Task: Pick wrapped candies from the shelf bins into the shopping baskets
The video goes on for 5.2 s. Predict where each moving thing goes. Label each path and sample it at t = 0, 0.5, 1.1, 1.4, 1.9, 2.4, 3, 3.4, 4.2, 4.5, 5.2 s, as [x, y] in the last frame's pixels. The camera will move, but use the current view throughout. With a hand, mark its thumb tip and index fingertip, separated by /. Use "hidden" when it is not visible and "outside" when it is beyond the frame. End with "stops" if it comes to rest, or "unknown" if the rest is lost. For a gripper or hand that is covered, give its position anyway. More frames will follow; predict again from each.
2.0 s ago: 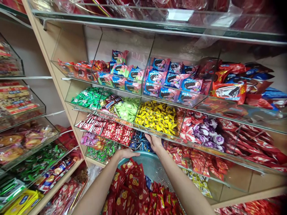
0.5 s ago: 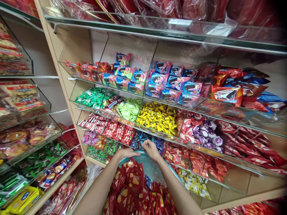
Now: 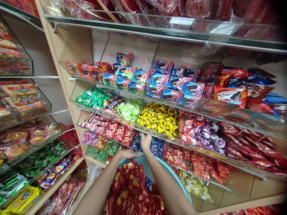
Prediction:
teal plastic basket of candies: [143, 188] [142, 189] [142, 190] [142, 192] [144, 197] [144, 192] [144, 185] [145, 185] [146, 192] [146, 193] [145, 191]
blue wrapped candy: hidden hidden hidden hidden [146, 148] [149, 174] stops
left hand: [141, 156]/[140, 154] [141, 156]/[139, 157] [141, 156]/[137, 158] [141, 157]/[136, 159] [141, 156]/[137, 158] [141, 155]/[135, 157] [141, 155]/[135, 157] [140, 155]/[135, 156] [141, 155]/[136, 160] stops
right hand: [142, 131]/[141, 131] [142, 136]/[138, 133] [139, 148]/[135, 146] [139, 144]/[137, 146] [151, 148]/[150, 150] [152, 170]/[152, 171] [158, 148]/[156, 145] [159, 147]/[157, 149] [160, 177]/[161, 181] [156, 156]/[155, 152] [154, 142]/[151, 142]

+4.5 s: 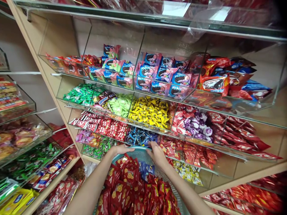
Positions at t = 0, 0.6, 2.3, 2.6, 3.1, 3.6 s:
right hand: [148, 149]/[148, 145] [147, 136]/[145, 136] unknown

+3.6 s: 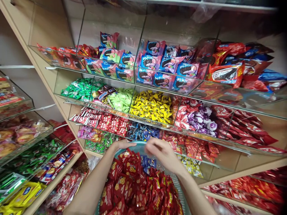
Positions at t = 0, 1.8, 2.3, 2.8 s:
right hand: [148, 144]/[145, 145] [146, 135]/[149, 136] [148, 134]/[146, 130] [139, 138]/[140, 137]

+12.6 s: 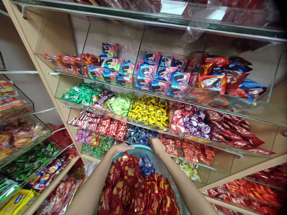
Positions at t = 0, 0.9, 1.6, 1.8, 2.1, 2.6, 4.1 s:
right hand: [150, 141]/[149, 141] [147, 157]/[149, 157] [147, 159]/[148, 159] [148, 165]/[148, 165] [147, 168]/[147, 170] [149, 160]/[151, 163] [141, 161]/[139, 160]

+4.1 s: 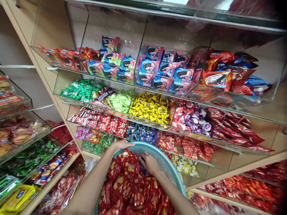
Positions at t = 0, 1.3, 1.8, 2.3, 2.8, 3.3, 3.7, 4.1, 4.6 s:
blue wrapped candy: hidden hidden hidden hidden [147, 147] [142, 159] stops
left hand: [135, 144]/[130, 150] [134, 145]/[128, 149] [135, 145]/[129, 149] [135, 145]/[129, 149] [135, 144]/[129, 148] [135, 144]/[128, 149] [135, 145]/[130, 150] [134, 148]/[130, 149] [133, 151]/[128, 151]
right hand: [141, 158]/[140, 157] [152, 140]/[151, 139] [152, 139]/[150, 139] [150, 138]/[150, 138] [151, 143]/[152, 149] [147, 142]/[148, 146] [148, 141]/[147, 138] [150, 138]/[148, 138] [154, 155]/[151, 153]

